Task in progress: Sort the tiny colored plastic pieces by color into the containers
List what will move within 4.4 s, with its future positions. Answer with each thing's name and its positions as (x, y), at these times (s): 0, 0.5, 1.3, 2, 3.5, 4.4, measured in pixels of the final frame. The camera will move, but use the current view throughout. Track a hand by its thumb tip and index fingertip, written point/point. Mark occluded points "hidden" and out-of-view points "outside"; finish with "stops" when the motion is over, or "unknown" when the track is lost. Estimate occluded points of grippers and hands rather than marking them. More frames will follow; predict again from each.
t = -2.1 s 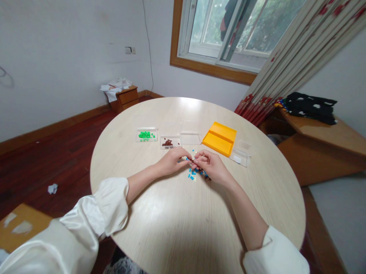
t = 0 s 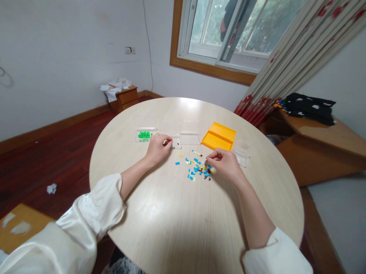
tiny brown plastic piece: (206, 159) (195, 155) (174, 143) hidden hidden hidden
tiny brown plastic piece: (201, 155) (201, 155) (201, 155) (203, 156) (178, 145) hidden
left hand: (171, 142)/(172, 144) (183, 154)/(184, 153) (174, 145)/(175, 145) (168, 140)/(170, 142) (177, 147)/(177, 148) (170, 141)/(165, 147)
right hand: (207, 159)/(208, 161) (196, 158)/(195, 157) (207, 155)/(203, 154) (205, 156)/(202, 157) (198, 161)/(196, 163) (203, 170)/(200, 174)

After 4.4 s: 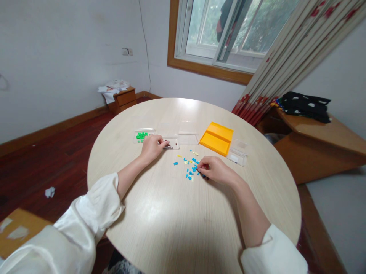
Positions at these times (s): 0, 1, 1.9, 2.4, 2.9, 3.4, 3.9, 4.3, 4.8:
tiny brown plastic piece: (198, 168) (190, 159) (178, 148) (168, 142) hidden hidden hidden hidden hidden
tiny brown plastic piece: hidden hidden hidden hidden (199, 169) (199, 167) (188, 158) (186, 158) (176, 144)
left hand: (168, 141)/(164, 147) (183, 153)/(183, 155) (176, 149)/(178, 150) (165, 143)/(167, 144) (165, 142)/(167, 143) (167, 142)/(169, 143) (184, 161)/(187, 161) (183, 159)/(185, 160) (174, 145)/(174, 148)
right hand: (201, 169)/(198, 173) (193, 161)/(189, 162) (199, 159)/(198, 162) (201, 172)/(202, 172) (202, 170)/(200, 173) (203, 166)/(201, 170) (188, 160)/(190, 159) (190, 158)/(192, 159) (204, 170)/(203, 171)

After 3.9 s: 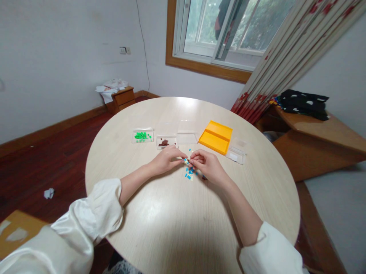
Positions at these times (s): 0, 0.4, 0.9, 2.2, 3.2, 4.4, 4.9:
tiny brown plastic piece: (189, 158) (186, 158) (176, 144) hidden hidden hidden hidden
tiny brown plastic piece: hidden hidden (202, 169) (189, 158) (167, 142) hidden hidden
left hand: (185, 161)/(187, 161) (183, 159)/(186, 161) (174, 146)/(174, 148) (187, 162)/(190, 160) (164, 142)/(166, 143) stops
right hand: (188, 160)/(190, 160) (191, 159)/(192, 159) (205, 170)/(204, 171) (192, 160)/(191, 160) (213, 171)/(210, 173) (214, 171)/(210, 173) (212, 168)/(211, 169)

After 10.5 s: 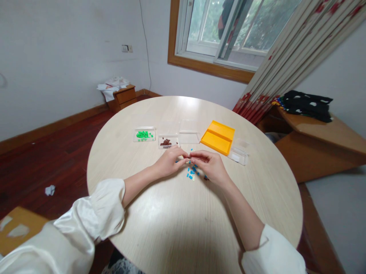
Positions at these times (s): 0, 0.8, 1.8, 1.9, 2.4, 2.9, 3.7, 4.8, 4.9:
tiny brown plastic piece: (189, 157) (190, 155) (175, 141) (168, 138) hidden hidden hidden hidden hidden
tiny brown plastic piece: hidden hidden (207, 181) (207, 181) (206, 180) (203, 176) (192, 161) (169, 140) hidden
left hand: (188, 160)/(188, 161) (190, 157)/(190, 158) (175, 143)/(176, 145) (169, 139)/(170, 140) (164, 140)/(165, 136) (166, 138)/(167, 138) (191, 163)/(192, 163) (168, 140)/(169, 141) (167, 141)/(169, 141)
right hand: (190, 160)/(189, 156) (192, 157)/(191, 157) (202, 161)/(198, 159) (206, 169)/(204, 171) (211, 181)/(207, 184) (208, 178)/(204, 179) (193, 163)/(194, 163) (213, 180)/(211, 182) (213, 179)/(211, 183)

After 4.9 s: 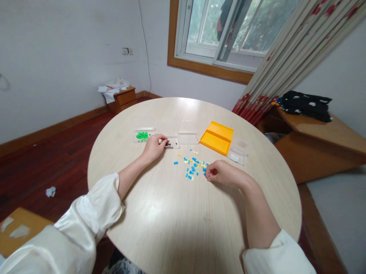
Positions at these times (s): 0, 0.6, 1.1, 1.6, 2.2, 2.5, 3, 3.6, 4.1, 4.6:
empty clear plastic box: (188, 135) (188, 135) (188, 135) (188, 135) (188, 135) (188, 135) (188, 135) (188, 136) (186, 139) (188, 142)
tiny brown plastic piece: (208, 178) (195, 158) (187, 158) (166, 139) hidden hidden hidden hidden hidden hidden
tiny white plastic piece: hidden hidden hidden hidden hidden hidden (193, 151) (193, 152) (197, 151) (207, 143)
left hand: (166, 141)/(168, 142) (174, 146)/(176, 146) (188, 161)/(188, 161) (164, 141)/(166, 140) (178, 151)/(180, 152) (176, 150)/(179, 150) (173, 148)/(175, 147) (180, 143)/(182, 144) (178, 146)/(179, 148) (180, 149)/(182, 148)
right hand: (211, 178)/(209, 182) (195, 159)/(196, 159) (187, 158)/(191, 160) (201, 157)/(196, 156) (206, 156)/(200, 155) (198, 156)/(192, 153) (195, 154)/(191, 154) (196, 154)/(191, 154) (198, 152)/(196, 152) (205, 143)/(206, 142)

